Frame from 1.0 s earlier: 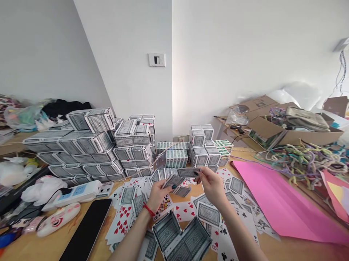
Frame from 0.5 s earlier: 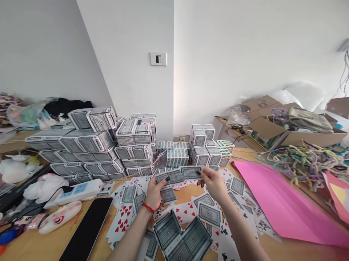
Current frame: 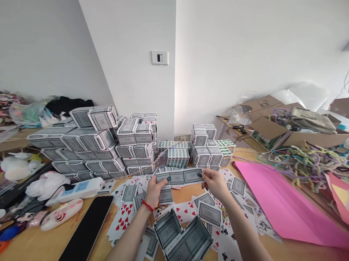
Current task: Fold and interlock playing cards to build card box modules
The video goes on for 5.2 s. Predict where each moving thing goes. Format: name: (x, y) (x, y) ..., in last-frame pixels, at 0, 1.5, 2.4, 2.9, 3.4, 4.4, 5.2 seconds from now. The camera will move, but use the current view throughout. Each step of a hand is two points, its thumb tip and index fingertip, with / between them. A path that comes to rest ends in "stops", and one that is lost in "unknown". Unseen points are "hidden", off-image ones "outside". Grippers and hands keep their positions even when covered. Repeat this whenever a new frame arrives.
right hand: (200, 175)/(200, 180) (193, 178)/(193, 181) (188, 181)/(190, 187) (194, 176)/(191, 181) (195, 176)/(193, 181) (190, 183)/(195, 188) (189, 181)/(192, 188)

